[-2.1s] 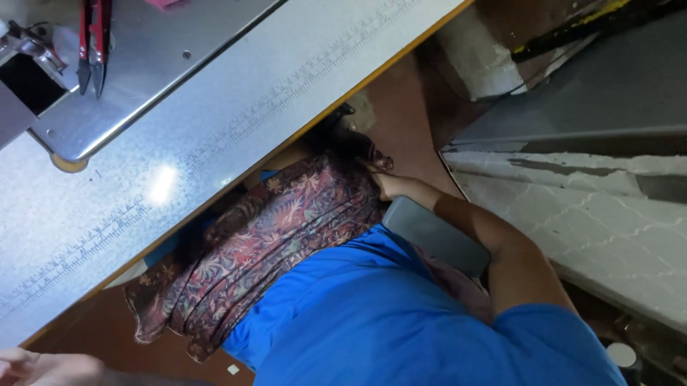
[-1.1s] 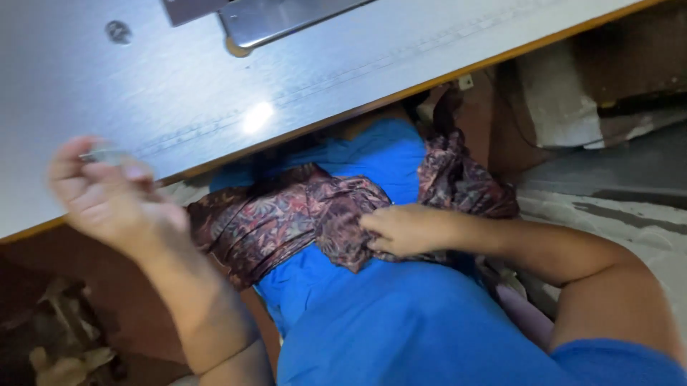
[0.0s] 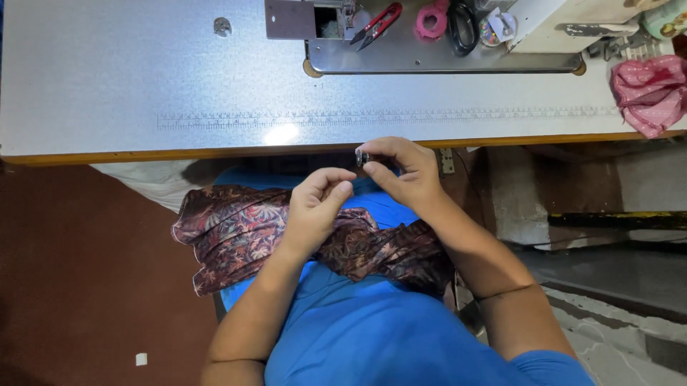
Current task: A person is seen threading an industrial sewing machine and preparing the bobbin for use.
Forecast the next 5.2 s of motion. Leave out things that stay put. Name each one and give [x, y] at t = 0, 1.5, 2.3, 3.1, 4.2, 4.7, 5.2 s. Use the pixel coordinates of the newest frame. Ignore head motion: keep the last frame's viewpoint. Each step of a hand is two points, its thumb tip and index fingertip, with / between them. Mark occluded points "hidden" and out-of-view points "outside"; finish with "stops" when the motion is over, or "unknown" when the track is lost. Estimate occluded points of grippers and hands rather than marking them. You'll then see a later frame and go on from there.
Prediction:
small metal bobbin with dark thread: [362, 159] [408, 215] [402, 188] [422, 195] [424, 217] [427, 231] [407, 261]
left hand: [349, 182]/[353, 172] [387, 206]/[391, 201] [391, 210]/[392, 210] [409, 241]/[408, 238] [419, 227]/[419, 228] [424, 266]/[433, 256] [407, 249]/[415, 242]
right hand: [365, 164]/[364, 147] [405, 223]/[400, 206] [400, 206]/[394, 194] [417, 219]/[413, 203] [424, 220]/[423, 214] [432, 232]/[430, 225] [414, 265]/[411, 257]

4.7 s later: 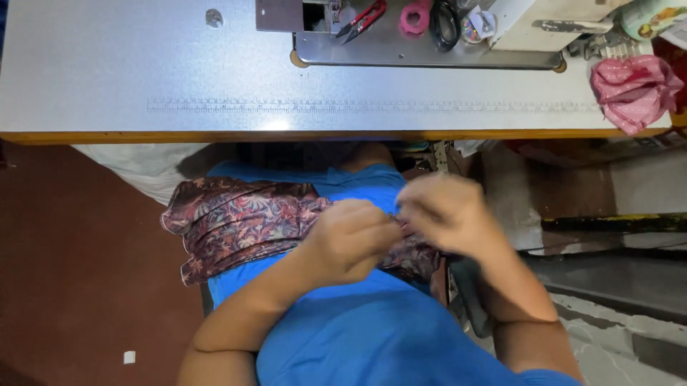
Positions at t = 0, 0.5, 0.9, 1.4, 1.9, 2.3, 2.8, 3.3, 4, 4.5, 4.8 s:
small metal bobbin with dark thread: [401, 210] [382, 239] [385, 259] [420, 196] [386, 229] [387, 230] [402, 173] [397, 179] [412, 178] [409, 170] [392, 212]
left hand: [395, 240]/[405, 232] [380, 224]/[389, 219] [381, 222]/[388, 216] [397, 224]/[399, 220] [384, 170]/[381, 159] [316, 96]/[290, 60] [114, 314]/[76, 336] [282, 221]/[285, 184] [391, 196]/[378, 164] [401, 210]/[407, 203] [387, 196]/[392, 197]
right hand: [407, 211]/[405, 204] [389, 243]/[385, 235] [388, 255]/[390, 242] [414, 217]/[414, 205] [389, 227]/[386, 218] [389, 232]/[388, 225] [405, 179]/[404, 168] [401, 178]/[401, 165] [417, 179]/[415, 165] [414, 172]/[413, 159] [395, 213]/[392, 205]

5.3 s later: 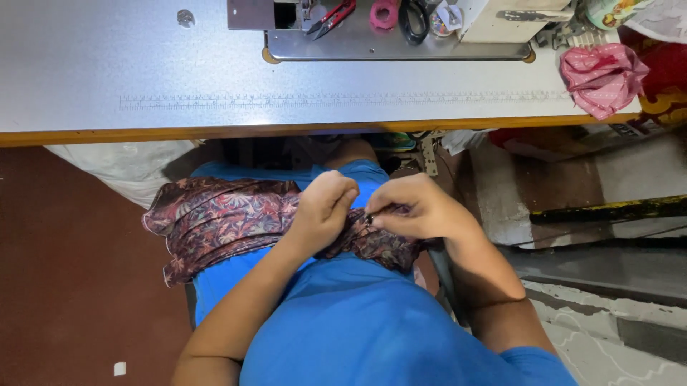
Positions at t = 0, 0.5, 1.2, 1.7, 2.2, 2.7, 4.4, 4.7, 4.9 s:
small metal bobbin with dark thread: [368, 218] [380, 209] [356, 197] [347, 197] [348, 201] [338, 193] [337, 192] stops
left hand: [356, 190]/[360, 197] [361, 196]/[364, 200] [356, 205]/[352, 194] [347, 202]/[343, 195] [355, 210]/[348, 196] [223, 62]/[138, 10] [96, 26]/[32, 1] [62, 41]/[3, 33] [57, 44]/outside
right hand: [372, 214]/[368, 209] [380, 214]/[376, 203] [362, 197]/[354, 187] [349, 201]/[343, 191] [347, 209]/[343, 203] [341, 192]/[337, 194] stops

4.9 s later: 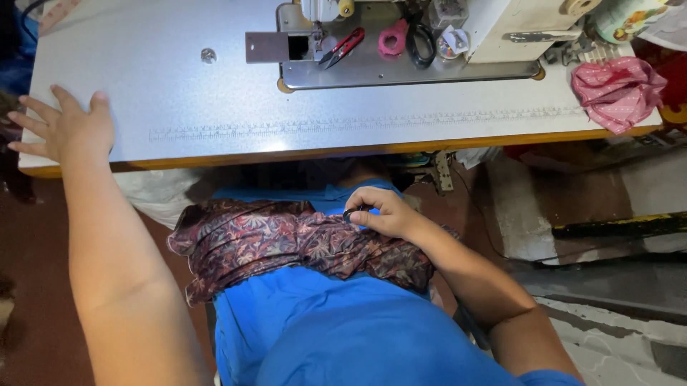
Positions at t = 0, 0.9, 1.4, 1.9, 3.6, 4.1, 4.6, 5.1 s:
small metal bobbin with dark thread: [348, 216] [361, 211] [351, 204] [342, 197] hidden [54, 251] [83, 200] [350, 214]
left hand: [96, 93]/[48, 87] [363, 218]/[361, 200] [352, 212]/[347, 199] [344, 204]/[340, 190] unknown
right hand: [350, 216]/[349, 219] [364, 199]/[354, 201] [362, 204]/[351, 209] [368, 229]/[361, 228] unknown

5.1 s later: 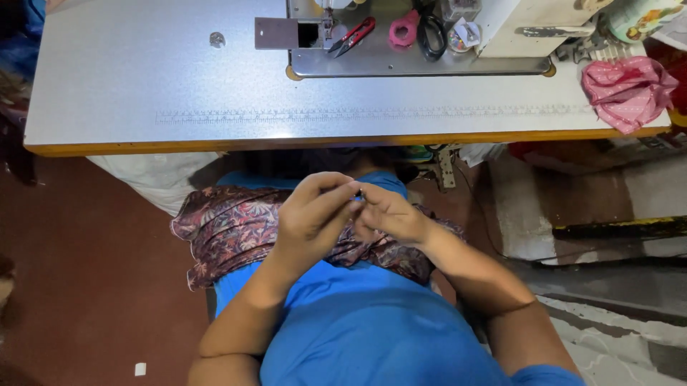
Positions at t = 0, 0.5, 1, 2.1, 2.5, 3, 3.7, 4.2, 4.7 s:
small metal bobbin with dark thread: [359, 194] [354, 198] [361, 215] [361, 225] [351, 208] [353, 222] [351, 222] [352, 216] [340, 201]
left hand: [357, 200]/[359, 188] [354, 204]/[356, 192] [363, 220]/[362, 207] [363, 228]/[362, 217] [356, 218]/[355, 206] [356, 227]/[354, 216] [352, 227]/[352, 217] [351, 220]/[352, 212] [341, 207]/[345, 200]
right hand: [367, 210]/[344, 189] [373, 221]/[369, 223] [375, 200]/[364, 201] [372, 213]/[362, 211] [372, 226]/[362, 224] [369, 214]/[362, 213] [369, 204]/[364, 206] [367, 218]/[366, 219] [369, 240]/[361, 240]

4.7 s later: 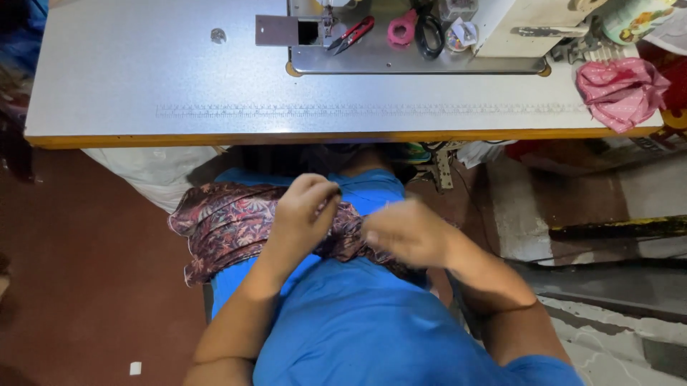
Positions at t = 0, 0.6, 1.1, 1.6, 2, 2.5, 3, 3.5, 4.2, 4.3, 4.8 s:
small metal bobbin with dark thread: [337, 194] [338, 183] [351, 207] [351, 207] [347, 202] [344, 200] [352, 211] [347, 188] [357, 194] [347, 180] [349, 201]
left hand: [338, 200]/[342, 192] [337, 190]/[337, 181] [353, 212]/[352, 201] [352, 210]/[354, 202] [349, 208]/[350, 200] [346, 207]/[345, 198] [352, 213]/[353, 205] [347, 193]/[351, 184] [353, 194]/[358, 189] [348, 188]/[351, 179] [351, 207]/[350, 196]
right hand: [366, 234]/[358, 234] [369, 227]/[352, 224] [366, 199]/[357, 201] [364, 198]/[360, 196] [366, 206]/[357, 205] [364, 216]/[355, 221] [370, 186]/[359, 182] [369, 200]/[359, 201] [374, 178]/[370, 181] [370, 208]/[367, 214] [367, 200]/[357, 196]

